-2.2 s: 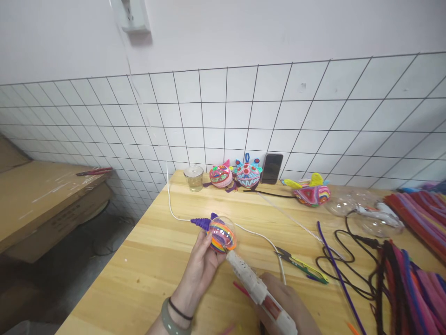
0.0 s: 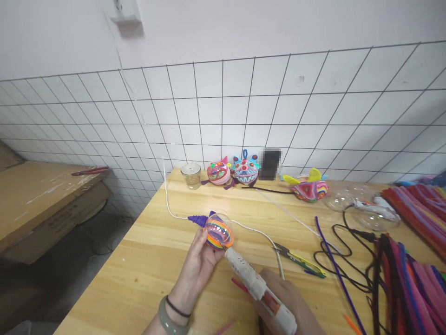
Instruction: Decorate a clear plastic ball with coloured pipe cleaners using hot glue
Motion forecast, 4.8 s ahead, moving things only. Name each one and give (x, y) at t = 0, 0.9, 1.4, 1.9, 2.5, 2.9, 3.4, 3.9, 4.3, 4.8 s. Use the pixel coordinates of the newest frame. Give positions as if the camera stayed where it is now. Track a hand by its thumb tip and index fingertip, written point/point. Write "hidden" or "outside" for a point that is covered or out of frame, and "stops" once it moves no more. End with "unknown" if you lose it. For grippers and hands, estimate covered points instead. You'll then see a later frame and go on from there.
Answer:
clear plastic ball decorated with pipe cleaners: (219, 232) (218, 231) (218, 231) (212, 229) (211, 229) (210, 229) (211, 229) (212, 230) (212, 229) (222, 235)
white hot glue gun: (259, 288) (259, 288) (259, 287) (284, 244) (258, 246) (267, 236) (291, 225) (289, 226) (292, 234) (292, 234)
long pink pipe cleaner: (240, 285) (240, 285) (240, 285) (240, 285) (240, 285) (240, 285) (240, 285) (240, 285) (240, 285) (244, 275)
left hand: (210, 229)/(213, 225) (208, 227)/(213, 221) (207, 227)/(214, 221) (200, 226)/(208, 220) (200, 225)/(208, 220) (200, 225)/(209, 219) (200, 225)/(209, 220) (200, 225)/(209, 221) (200, 225)/(209, 221) (211, 231)/(215, 229)
right hand: (255, 294)/(261, 309) (256, 293)/(262, 308) (257, 291)/(262, 306) (280, 257)/(278, 253) (271, 262)/(259, 247) (276, 250)/(270, 237) (292, 235)/(292, 225) (291, 236)/(291, 226) (266, 264)/(264, 266) (248, 279)/(247, 287)

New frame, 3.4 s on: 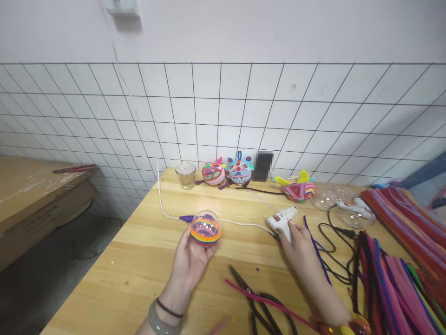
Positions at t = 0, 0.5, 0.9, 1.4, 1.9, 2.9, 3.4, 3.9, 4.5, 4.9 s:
clear plastic ball decorated with pipe cleaners: (206, 229) (207, 229) (207, 228) (217, 234) (230, 245) (233, 247) stops
long pink pipe cleaner: (266, 301) (266, 301) (266, 301) (238, 273) (240, 268) (304, 320) (305, 319) (306, 319) (308, 320) (238, 262)
left hand: (195, 225)/(204, 220) (195, 225)/(204, 220) (195, 225)/(204, 221) (206, 230)/(210, 228) (221, 239)/(227, 236) (225, 239)/(228, 239) (226, 240)/(228, 238) (228, 243)/(228, 243) (238, 255)/(231, 241) (235, 254)/(231, 241)
right hand: (283, 234)/(283, 224) (282, 234)/(282, 225) (259, 261)/(257, 264) (242, 276)/(241, 284) (245, 273)/(237, 270) (244, 273)/(233, 268) (244, 274)/(233, 265) (244, 275)/(235, 265) (244, 274)/(234, 265) (246, 277)/(236, 269)

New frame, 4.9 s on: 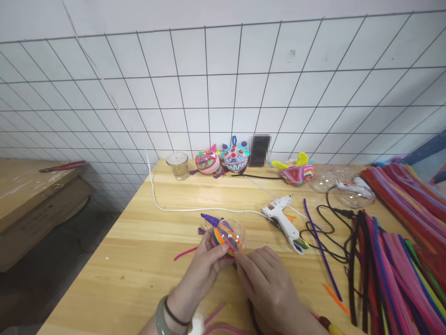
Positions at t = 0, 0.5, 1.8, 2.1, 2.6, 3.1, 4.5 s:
long pink pipe cleaner: (233, 251) (232, 252) (229, 249) (229, 248) (227, 246) stops
left hand: (230, 244)/(226, 231) (229, 244)/(228, 233) (224, 242)/(232, 236) (223, 240)/(232, 237) stops

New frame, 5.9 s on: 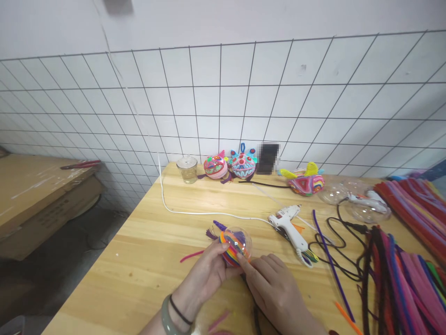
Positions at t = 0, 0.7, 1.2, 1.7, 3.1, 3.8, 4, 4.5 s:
clear plastic ball decorated with pipe cleaners: (236, 247) (236, 246) (238, 245) (236, 246) (212, 224) (197, 226) (207, 231) (215, 234)
long pink pipe cleaner: (233, 250) (233, 250) (236, 250) (236, 253) (252, 276) (173, 283) (191, 283) (211, 282)
left hand: (228, 244)/(238, 239) (229, 245)/(239, 239) (236, 249)/(240, 238) (238, 247)/(239, 240) (200, 224)/(217, 221) (186, 223)/(212, 226) (190, 226)/(221, 232) (197, 229)/(221, 230)
right hand: (249, 272)/(235, 260) (248, 272)/(235, 260) (251, 269)/(237, 255) (248, 272)/(235, 258) (243, 283)/(238, 257) (290, 233)/(293, 221) (291, 234)/(289, 221) (291, 230)/(298, 219)

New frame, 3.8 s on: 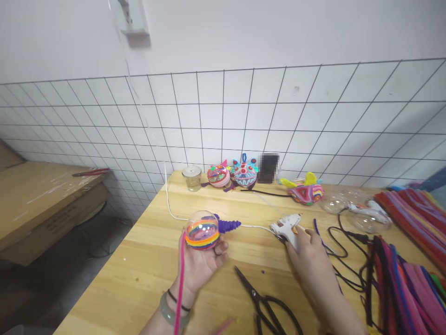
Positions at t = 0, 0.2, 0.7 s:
clear plastic ball decorated with pipe cleaners: (203, 231) (211, 236) (219, 238)
long pink pipe cleaner: (180, 284) (197, 284) (216, 285)
left hand: (192, 228)/(216, 231) (196, 231)/(225, 237) (203, 234)/(225, 235)

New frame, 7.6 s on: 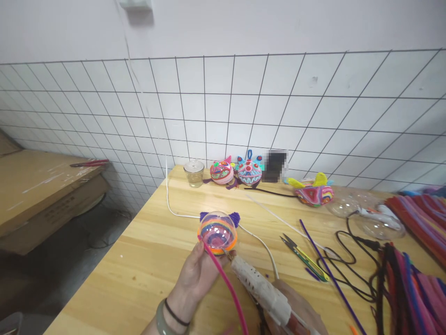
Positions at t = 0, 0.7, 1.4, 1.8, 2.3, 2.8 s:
white hot glue gun: (268, 294) (268, 294) (270, 293) (277, 266) (283, 241) (290, 234)
long pink pipe cleaner: (227, 281) (226, 281) (225, 282) (224, 281) (259, 284) (248, 287)
left hand: (204, 239)/(216, 232) (204, 238)/(214, 232) (203, 237)/(216, 230) (203, 236)/(216, 230) (199, 229)/(211, 222) (203, 229)/(214, 225)
right hand: (265, 306)/(255, 311) (264, 306)/(258, 314) (258, 300)/(254, 306) unknown

